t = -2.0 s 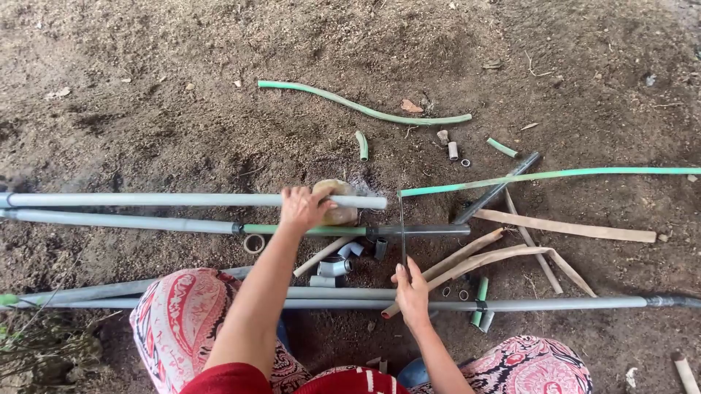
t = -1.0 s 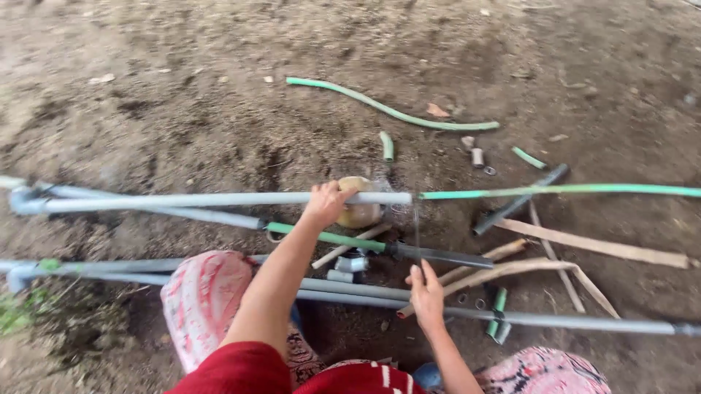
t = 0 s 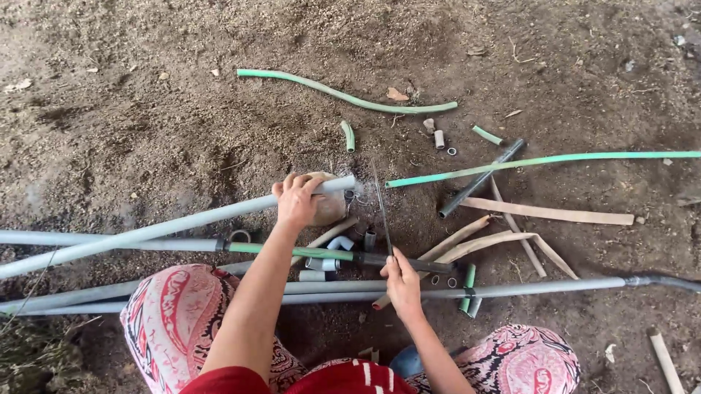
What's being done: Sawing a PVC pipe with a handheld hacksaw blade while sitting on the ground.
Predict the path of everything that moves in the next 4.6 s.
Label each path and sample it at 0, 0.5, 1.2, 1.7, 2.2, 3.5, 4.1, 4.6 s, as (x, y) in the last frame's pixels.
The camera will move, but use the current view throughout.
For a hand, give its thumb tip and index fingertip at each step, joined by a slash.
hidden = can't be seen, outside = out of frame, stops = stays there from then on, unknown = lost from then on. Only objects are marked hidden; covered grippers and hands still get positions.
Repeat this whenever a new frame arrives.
long light grey PVC pipe: (177, 225) (176, 229) (174, 229) (175, 229) (172, 229) (165, 232) stops
hacksaw blade: (383, 214) (362, 212) stops
right hand: (392, 260)/(391, 251) (374, 259)/(374, 249) (372, 259)/(372, 245) (372, 261)/(372, 247) (372, 265)/(375, 248) (371, 255)/(374, 239) (373, 255)/(376, 241) (371, 248)/(375, 234)

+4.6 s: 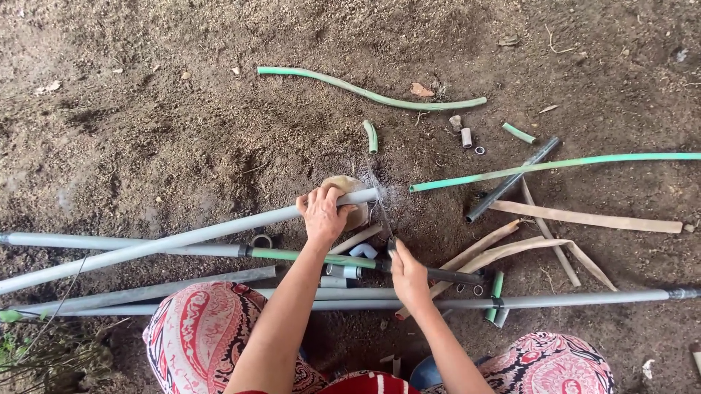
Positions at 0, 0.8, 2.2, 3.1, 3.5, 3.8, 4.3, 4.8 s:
right hand: (394, 256)/(398, 240) (394, 274)/(400, 256) (396, 272)/(402, 256) (396, 266)/(399, 248) (394, 272)/(399, 254) (390, 253)/(396, 237) (392, 252)/(394, 237) (392, 262)/(396, 246)

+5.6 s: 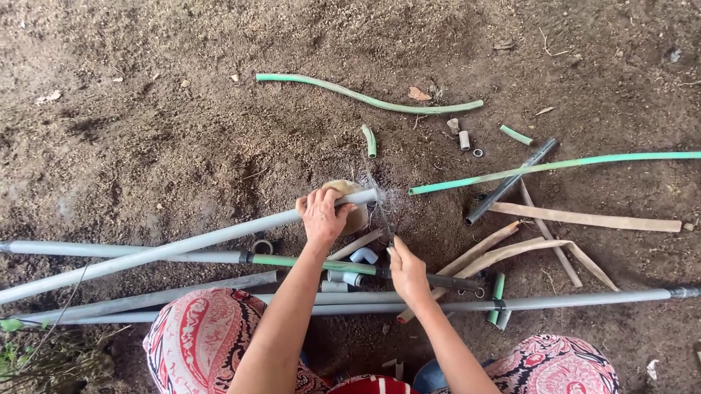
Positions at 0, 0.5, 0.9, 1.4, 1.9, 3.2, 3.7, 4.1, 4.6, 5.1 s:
right hand: (391, 250)/(394, 235) (392, 257)/(395, 242) (392, 252)/(396, 237) (392, 248)/(392, 233) (393, 255)/(395, 240) (393, 252)/(395, 237) (396, 261)/(400, 247) (392, 255)/(396, 241) (397, 263)/(397, 247) (395, 274)/(400, 254)

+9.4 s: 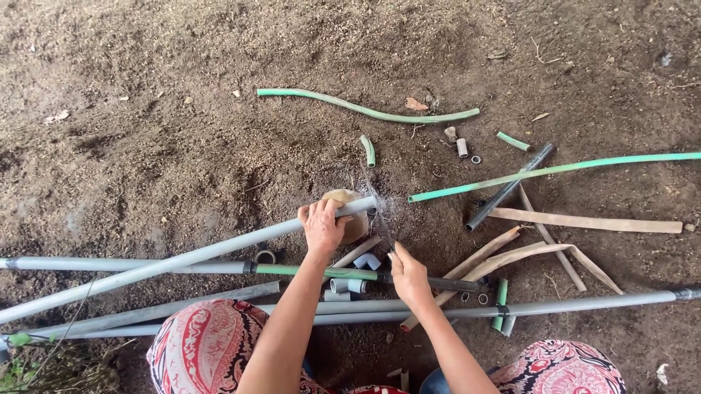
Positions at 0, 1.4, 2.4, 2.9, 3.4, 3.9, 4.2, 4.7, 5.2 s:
long light grey PVC pipe: (188, 257) (196, 257) (211, 249) (209, 249) stops
left hand: (348, 218)/(339, 205) (364, 195)/(354, 199) (363, 185)/(351, 197) stops
right hand: (392, 259)/(396, 246) (389, 258)/(393, 240) (392, 264)/(397, 248) (399, 271)/(404, 256) (399, 271)/(404, 253) (401, 277)/(407, 259) (398, 270)/(404, 255) (399, 276)/(404, 256) (401, 276)/(406, 259)

